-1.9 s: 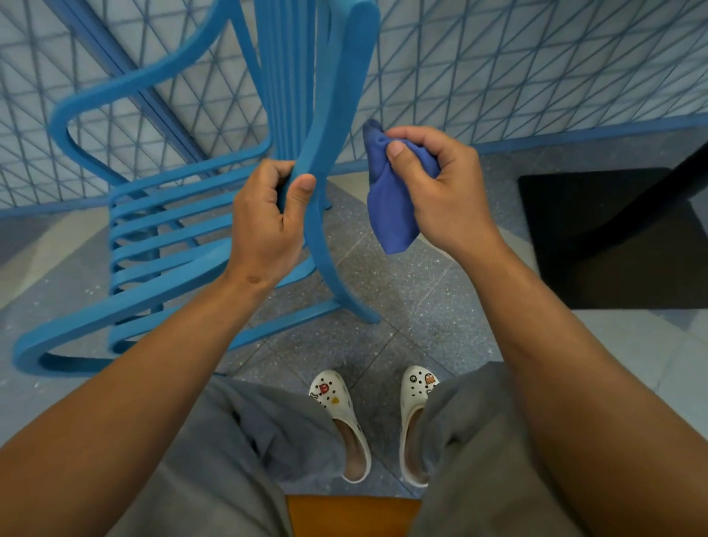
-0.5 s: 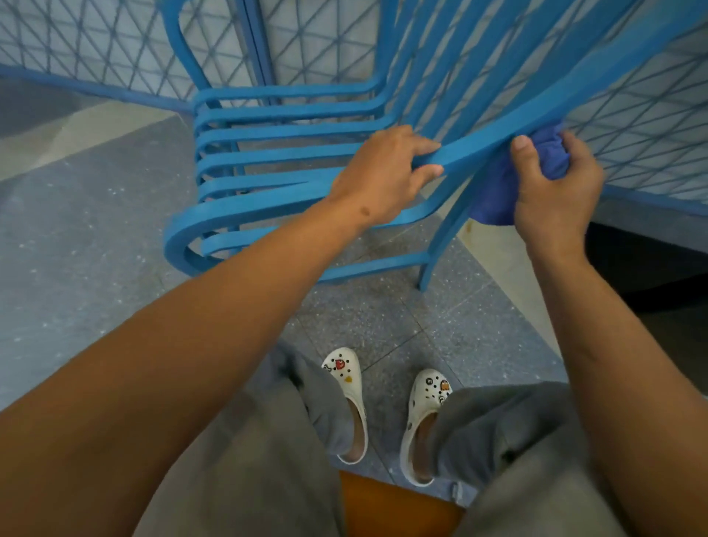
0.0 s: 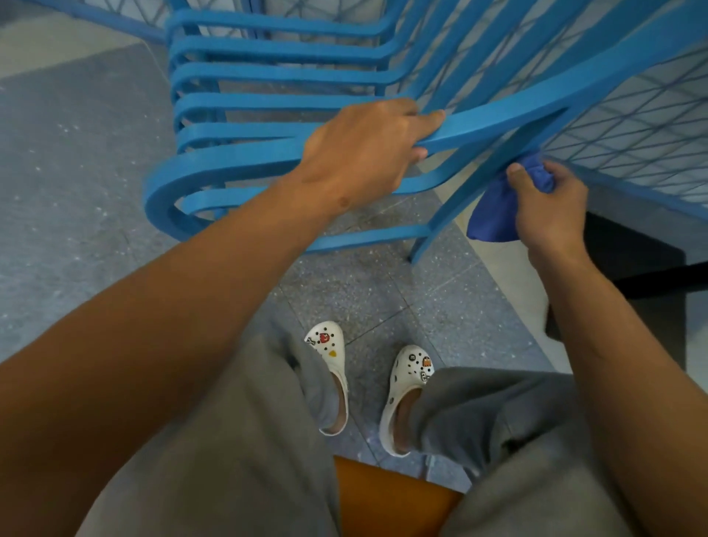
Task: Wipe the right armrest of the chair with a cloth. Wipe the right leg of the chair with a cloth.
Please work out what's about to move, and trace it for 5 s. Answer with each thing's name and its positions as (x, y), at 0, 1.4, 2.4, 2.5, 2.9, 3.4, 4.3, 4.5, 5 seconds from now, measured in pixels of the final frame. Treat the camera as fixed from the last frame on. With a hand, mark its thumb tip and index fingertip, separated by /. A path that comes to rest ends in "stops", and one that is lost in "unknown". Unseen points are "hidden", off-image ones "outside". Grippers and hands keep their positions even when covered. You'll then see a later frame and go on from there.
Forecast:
purple-blue cloth: (509, 199) (425, 267) (413, 249) (416, 248) (422, 261) (412, 251) (405, 243) (405, 244) (403, 257)
left hand: (427, 137)/(444, 94) (407, 222)/(416, 199) stops
right hand: (517, 163)/(522, 163) (433, 259)/(431, 258) (423, 231)/(424, 239) (425, 230)/(427, 238) (432, 246)/(433, 253) (419, 236)/(420, 242) (419, 233)/(414, 239) (416, 232)/(411, 238) (414, 250)/(408, 247)

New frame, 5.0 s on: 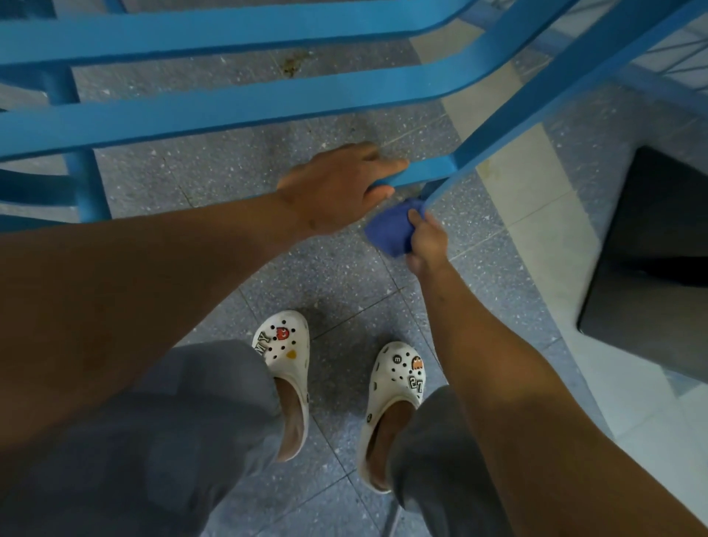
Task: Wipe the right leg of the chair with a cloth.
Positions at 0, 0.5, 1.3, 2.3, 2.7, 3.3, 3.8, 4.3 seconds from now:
purple-blue cloth: (394, 227) (397, 207) (392, 218) (397, 206) (400, 205) (407, 185) (442, 200) outside
left hand: (389, 182)/(404, 150) (389, 181)/(402, 150) (388, 182)/(399, 151) (387, 182)/(399, 152) (390, 183)/(400, 153) (386, 184)/(397, 156) (377, 197)/(393, 161) outside
right hand: (410, 217)/(402, 212) (427, 210)/(418, 208) (409, 217)/(408, 226) (409, 201)/(405, 199) (411, 205)/(408, 209) (424, 198)/(423, 188) (466, 181)/(466, 173) outside

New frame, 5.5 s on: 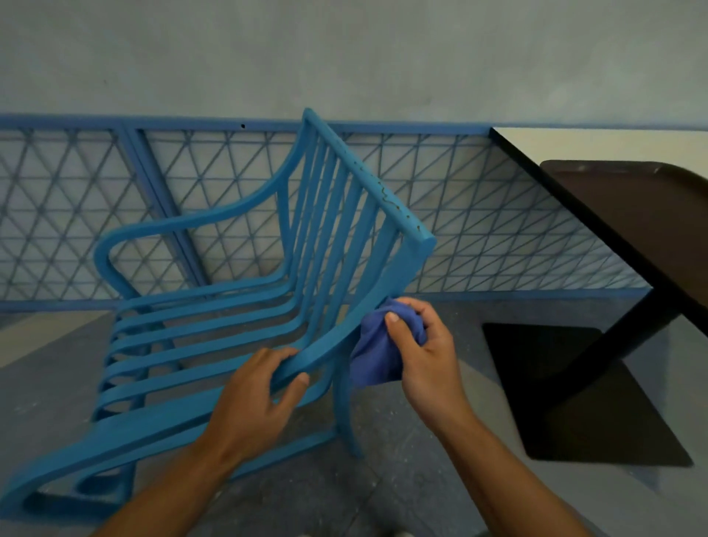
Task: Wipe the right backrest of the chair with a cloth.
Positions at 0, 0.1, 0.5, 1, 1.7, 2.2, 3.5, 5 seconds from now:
purple-blue cloth: (382, 343) (383, 360) (448, 247) (428, 248) (431, 243) (440, 249) (395, 239) (392, 225)
left hand: (304, 375)/(299, 352) (301, 371)/(300, 357) (383, 299)/(385, 285) (371, 295)/(372, 328) (372, 293)/(375, 328) (376, 286)/(368, 331) (352, 342)/(351, 383) (361, 313)/(348, 277)
right hand: (389, 318)/(389, 308) (391, 332)/(389, 319) (437, 233)/(436, 208) (407, 227)/(403, 224) (404, 219)/(403, 224) (400, 237)/(401, 233) (361, 222)/(386, 227) (360, 207)/(378, 217)

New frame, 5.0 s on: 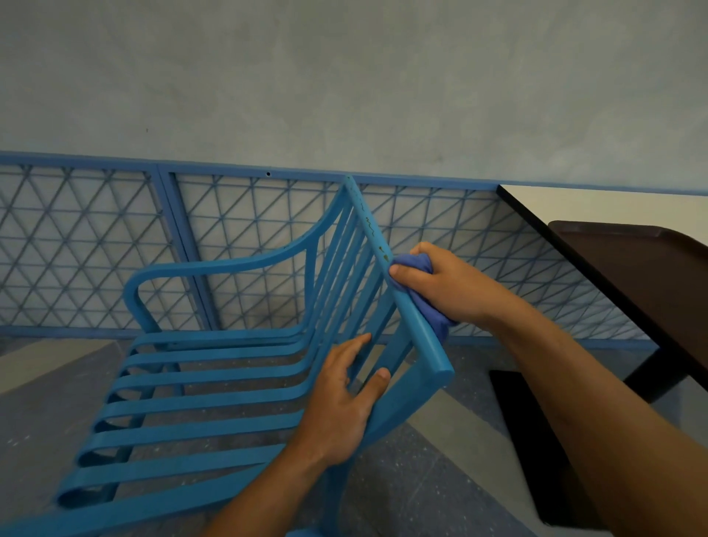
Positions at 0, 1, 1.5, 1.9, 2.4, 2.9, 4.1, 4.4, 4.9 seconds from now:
purple-blue cloth: (418, 286) (411, 282) (400, 271) (397, 266) (380, 278) (401, 279) (372, 244) (365, 243) (371, 245)
left hand: (388, 370)/(373, 331) (381, 364)/(372, 332) (380, 366)/(371, 333) (378, 367)/(372, 335) (352, 249)/(354, 228) (379, 281)/(388, 242) (382, 222)/(380, 227) (371, 217)/(373, 224) (380, 223)/(382, 225)
right hand: (389, 268)/(405, 277) (380, 265)/(394, 269) (374, 256)/(386, 258) (375, 249)/(382, 251) (368, 241)/(363, 250) (414, 275)/(401, 298) (390, 270)/(384, 273) stops

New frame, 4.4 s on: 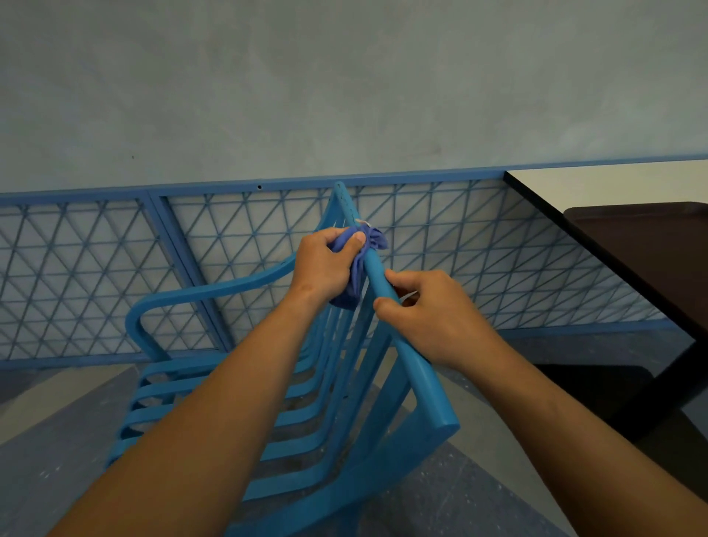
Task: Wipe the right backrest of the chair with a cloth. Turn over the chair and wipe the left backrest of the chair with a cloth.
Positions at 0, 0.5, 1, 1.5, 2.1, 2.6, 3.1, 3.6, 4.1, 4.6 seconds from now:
blue slatted armchair: (293, 387) (293, 387) (293, 387) (293, 387) (293, 387) (293, 387) (293, 387) (293, 387) (293, 387) (261, 402)
purple-blue cloth: (356, 260) (363, 263) (360, 265) (357, 249) (360, 256) (358, 286) (346, 242) (344, 239) (357, 249) (402, 292)
left hand: (360, 232)/(363, 239) (371, 238)/(372, 241) (371, 240)/(371, 242) (367, 227)/(363, 237) (363, 232)/(368, 244) (305, 220)/(333, 228) (344, 270)/(338, 250) (411, 300)/(335, 260) (431, 331)/(391, 281) (363, 406)/(346, 322)
right hand: (380, 299)/(380, 292) (380, 299)/(378, 295) (381, 299)/(375, 301) (379, 299)/(374, 293) (380, 291)/(383, 261) (348, 269)/(359, 265) (359, 229)/(344, 236) (361, 227)/(348, 233) (371, 241)/(354, 245) (411, 267)/(393, 261)

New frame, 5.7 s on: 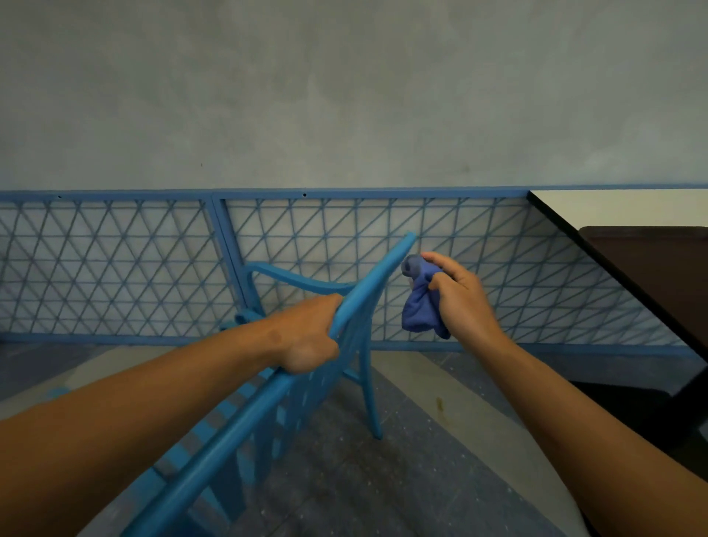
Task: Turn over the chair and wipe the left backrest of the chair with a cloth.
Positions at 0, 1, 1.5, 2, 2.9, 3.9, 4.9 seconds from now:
blue slatted armchair: (260, 382) (264, 382) (255, 384) (254, 385) (256, 385) (271, 384) (334, 373)
purple-blue cloth: (423, 298) (388, 313) (386, 312) (378, 305) (429, 282) (431, 299) (487, 435)
left hand: (334, 343)/(340, 325) (339, 293)/(326, 333) (341, 297)/(329, 333) (341, 298)/(328, 331) (342, 302)/(335, 330) (353, 336)/(331, 331) (322, 335)/(315, 345)
right hand: (435, 282)/(421, 256) (370, 301)/(370, 289) (371, 294)/(367, 288) (359, 284)/(359, 292) (412, 252)/(415, 267) (414, 272)/(428, 288) (444, 379)/(484, 404)

